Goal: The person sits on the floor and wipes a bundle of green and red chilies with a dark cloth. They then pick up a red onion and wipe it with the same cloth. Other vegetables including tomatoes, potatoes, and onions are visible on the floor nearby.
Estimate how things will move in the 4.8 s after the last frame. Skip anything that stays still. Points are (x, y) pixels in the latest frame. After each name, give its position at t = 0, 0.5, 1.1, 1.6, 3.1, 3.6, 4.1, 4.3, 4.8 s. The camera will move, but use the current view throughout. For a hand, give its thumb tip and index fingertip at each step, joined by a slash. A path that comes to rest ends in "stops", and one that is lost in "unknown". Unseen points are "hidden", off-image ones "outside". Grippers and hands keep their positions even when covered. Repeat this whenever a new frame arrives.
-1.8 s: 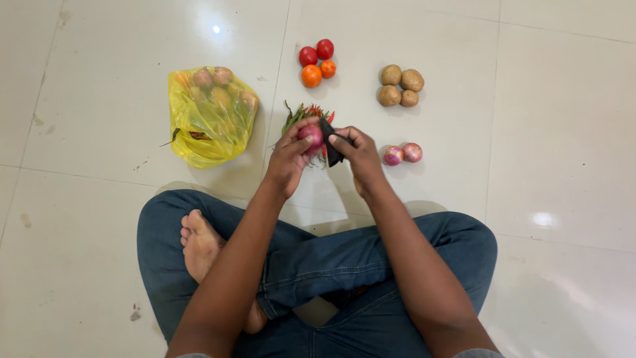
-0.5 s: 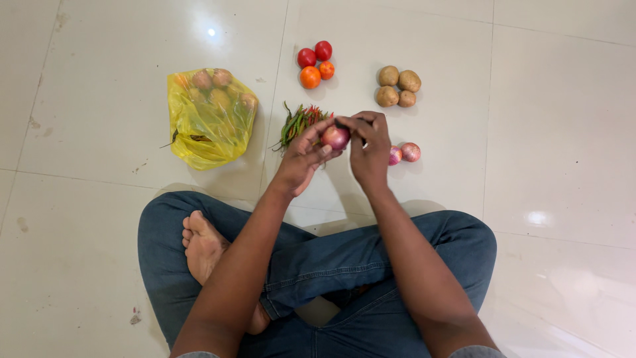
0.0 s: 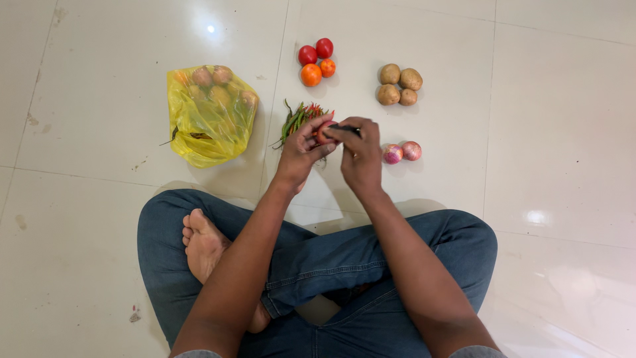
red onion: (327, 133) (329, 129) (327, 131) (339, 135) (333, 136) (320, 122) (335, 135) (328, 131) (331, 131)
dark cloth: (347, 129) (340, 136) (335, 138) (355, 128) (348, 131) (351, 134) (352, 133) (350, 133) (347, 128)
left hand: (335, 149)/(330, 117) (332, 145)/(329, 115) (334, 148)/(329, 115) (341, 150)/(336, 121) (334, 158)/(331, 119) (317, 125)/(313, 107) (336, 155)/(328, 118) (334, 151)/(327, 117) (339, 146)/(333, 118)
right hand: (345, 141)/(329, 130) (341, 149)/(324, 135) (336, 151)/(319, 140) (356, 129)/(346, 114) (354, 131)/(344, 117) (351, 133)/(350, 118) (354, 129)/(347, 116) (345, 144)/(330, 130) (350, 137)/(334, 124)

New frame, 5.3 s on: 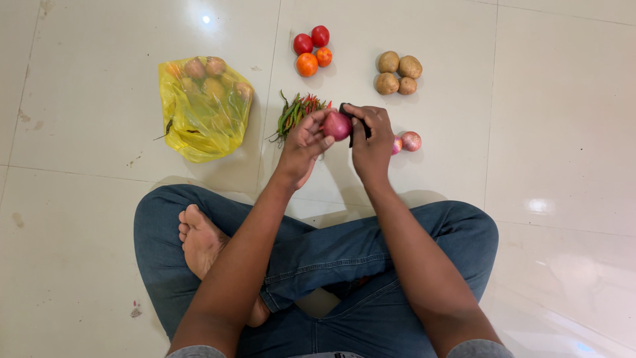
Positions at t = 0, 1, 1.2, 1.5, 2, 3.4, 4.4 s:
red onion: (336, 125) (326, 125) (337, 128) (327, 115) (321, 118) (336, 127) (333, 116)
dark cloth: (355, 121) (340, 120) (353, 121) (339, 127) (342, 125) (353, 120) (338, 126)
left hand: (333, 139)/(332, 110) (337, 141)/(332, 108) (337, 146)/(333, 113) (325, 130)/(322, 108) (320, 121)/(321, 106) (337, 142)/(332, 111) (330, 133)/(328, 105)
right hand: (356, 121)/(348, 108) (345, 135)/(329, 122) (355, 124)/(342, 111) (339, 140)/(323, 125) (339, 129)/(338, 114) (355, 122)/(343, 110) (340, 141)/(323, 125)

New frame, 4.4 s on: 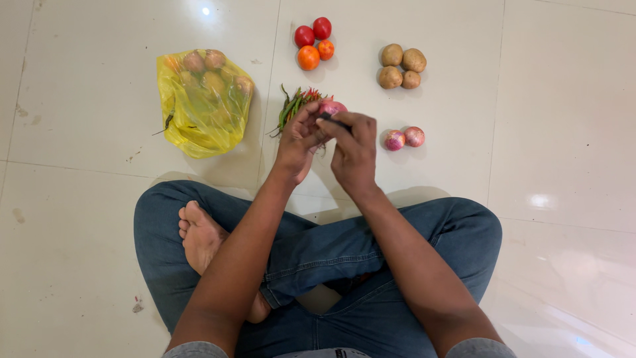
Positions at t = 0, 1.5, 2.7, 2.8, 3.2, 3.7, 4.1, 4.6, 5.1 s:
red onion: (333, 111) (328, 114) (325, 115) (326, 120) (324, 117) (324, 115) (329, 116) (333, 124) (335, 126)
dark cloth: (338, 122) (343, 112) (334, 119) (334, 112) (341, 111) (345, 121) (344, 114) (351, 115) (355, 118)
left hand: (329, 129)/(327, 101) (332, 129)/(327, 101) (329, 128)/(327, 103) (333, 132)/(328, 103) (326, 122)/(324, 106) (321, 119)/(323, 105) (328, 127)/(327, 100) (333, 133)/(333, 106) (336, 137)/(333, 110)
right hand: (339, 137)/(322, 121) (349, 121)/(342, 111) (341, 135)/(324, 122) (345, 128)/(331, 116) (347, 119)/(338, 106) (345, 122)/(341, 108) (349, 120)/(343, 110) (354, 117)/(344, 106) (355, 119)/(346, 109)

